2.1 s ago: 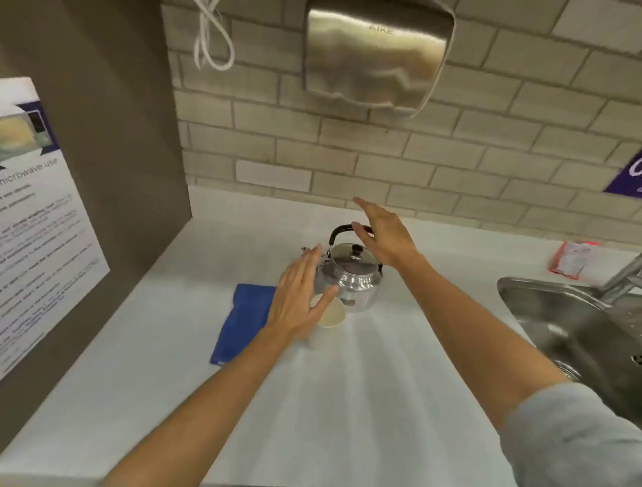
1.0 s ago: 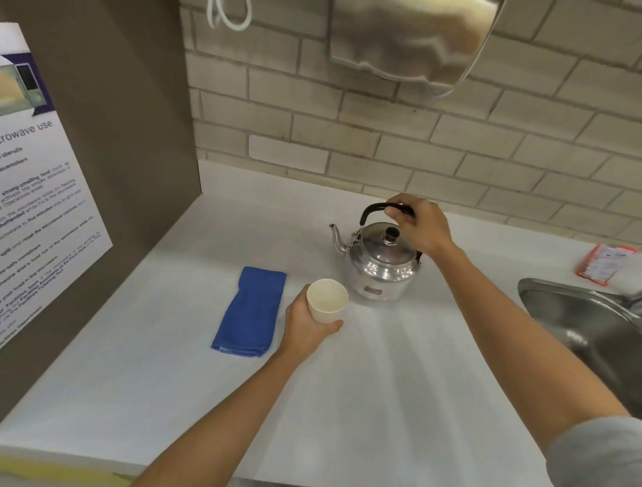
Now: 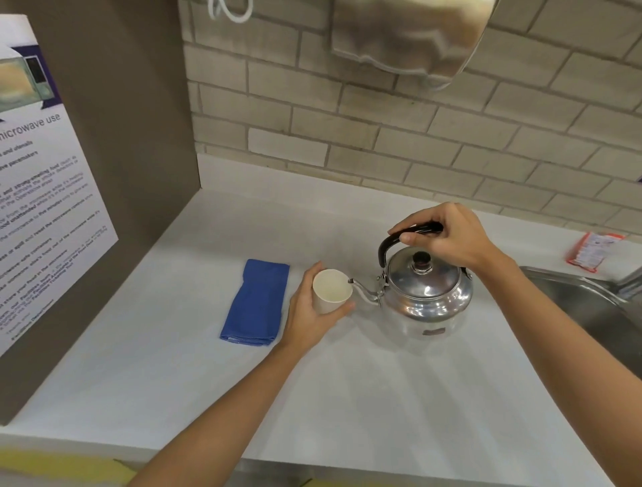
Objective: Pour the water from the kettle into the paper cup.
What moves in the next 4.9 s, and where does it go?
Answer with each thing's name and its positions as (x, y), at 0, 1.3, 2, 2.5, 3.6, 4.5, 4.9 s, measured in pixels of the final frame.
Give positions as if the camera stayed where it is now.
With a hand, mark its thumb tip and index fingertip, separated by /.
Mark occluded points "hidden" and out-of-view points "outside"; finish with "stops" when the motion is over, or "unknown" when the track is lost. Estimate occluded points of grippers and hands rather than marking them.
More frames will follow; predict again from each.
silver metal kettle: (426, 293) (430, 288) (434, 286) (435, 285) (436, 282) stops
left hand: (355, 304)/(325, 265) (342, 310)/(309, 276) (341, 310)/(306, 277) (341, 310)/(306, 275) stops
right hand: (399, 237)/(392, 231) (385, 230)/(374, 227) (383, 229)/(375, 227) (380, 227)/(373, 226) (379, 226)/(372, 225) (378, 225)/(371, 225) (374, 223)/(369, 223)

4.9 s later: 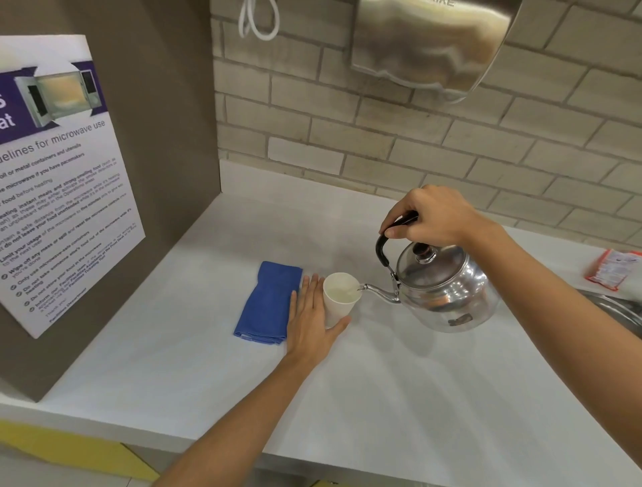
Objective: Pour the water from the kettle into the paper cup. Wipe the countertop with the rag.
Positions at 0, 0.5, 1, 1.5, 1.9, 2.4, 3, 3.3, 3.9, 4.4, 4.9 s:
silver metal kettle: (444, 284) (443, 283) (444, 282) (442, 281) (440, 280) (440, 279) (430, 287) (418, 277) (395, 264) (393, 269) (390, 270)
right hand: (386, 229)/(381, 229) (383, 228)/(379, 226) (383, 228)/(379, 226) (381, 227)/(377, 224) (379, 226)/(375, 224) (379, 225)/(375, 223) (402, 225)/(401, 225) (408, 219)/(410, 220) (398, 218)/(398, 219) (397, 221)/(397, 223) (395, 220)/(397, 217)

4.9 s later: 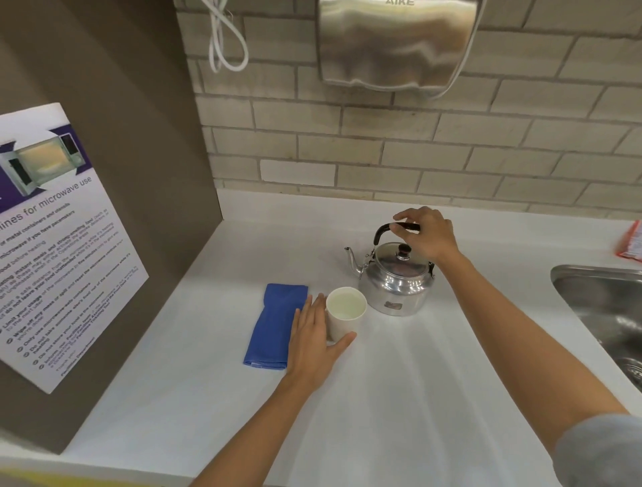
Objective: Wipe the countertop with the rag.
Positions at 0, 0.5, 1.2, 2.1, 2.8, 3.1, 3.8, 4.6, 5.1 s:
blue folded rag: (275, 326) (275, 326) (271, 332) (279, 357) (313, 388) (369, 419) (447, 366) (483, 368) (458, 396)
left hand: (354, 329)/(323, 293) (239, 334)/(238, 312) (226, 340)/(231, 319) (218, 344)/(222, 323) (236, 342)/(243, 319) (268, 339)/(274, 318) (294, 343)/(296, 320) (316, 345)/(313, 320) (370, 333)/(343, 296)
right hand: (393, 225)/(395, 222) (263, 282)/(274, 260) (262, 329)/(263, 300) (254, 342)/(253, 314) (289, 363)/(287, 332) (344, 393)/(335, 361) (428, 339)/(425, 317) (462, 343)/(461, 317) (431, 377)/(433, 341)

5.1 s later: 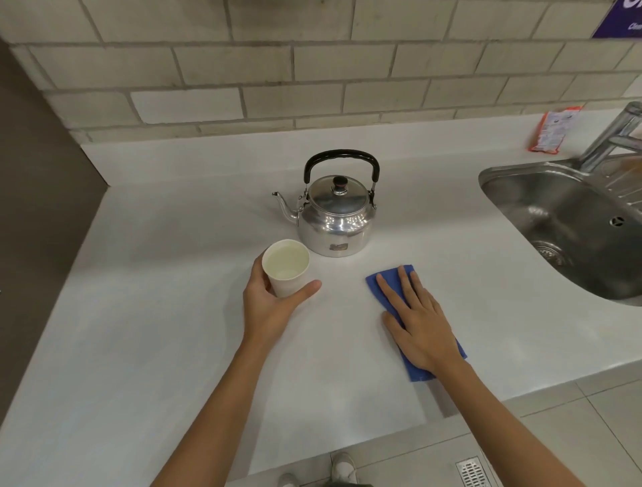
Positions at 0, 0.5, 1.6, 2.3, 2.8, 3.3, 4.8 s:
white paper cup: (287, 267) (283, 264) (215, 275) (221, 274) (259, 263) (284, 254) (284, 264)
blue folded rag: (414, 321) (399, 317) (314, 334) (326, 313) (388, 307) (407, 277) (413, 277)
left hand: (319, 286)/(281, 251) (310, 271)/(283, 248) (243, 274)/(209, 257) (249, 274)/(215, 259) (287, 264)/(257, 247) (313, 257)/(283, 240) (323, 162)/(351, 133)
right hand: (387, 310)/(384, 274) (373, 302)/(366, 270) (286, 326)/(275, 292) (298, 300)/(296, 267) (364, 292)/(362, 260) (384, 263)/(384, 237) (387, 262)/(388, 234)

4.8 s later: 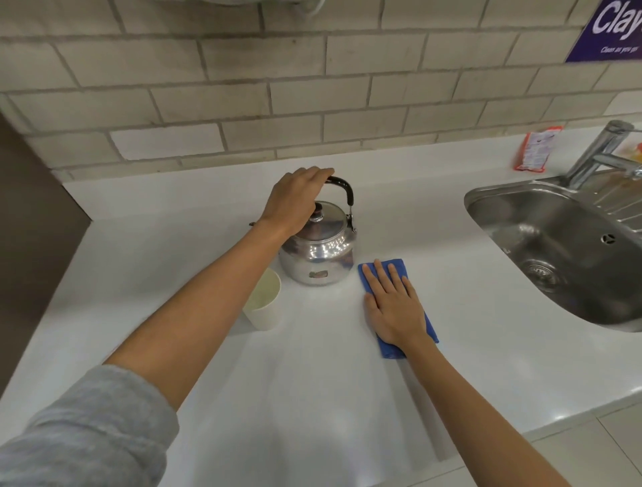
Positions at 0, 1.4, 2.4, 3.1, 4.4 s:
silver metal kettle: (318, 244) (315, 206) (316, 238) (308, 235) (308, 235)
blue folded rag: (396, 307) (321, 285) (388, 327) (371, 345) (196, 323)
left hand: (298, 195)/(326, 165) (295, 155)/(328, 122) (297, 195)/(330, 161) (208, 240)/(206, 213) (131, 397)/(126, 363)
right hand: (370, 292)/(370, 262) (295, 275)/(282, 253) (362, 311)/(356, 279) (341, 333)/(327, 301) (163, 311)/(169, 277)

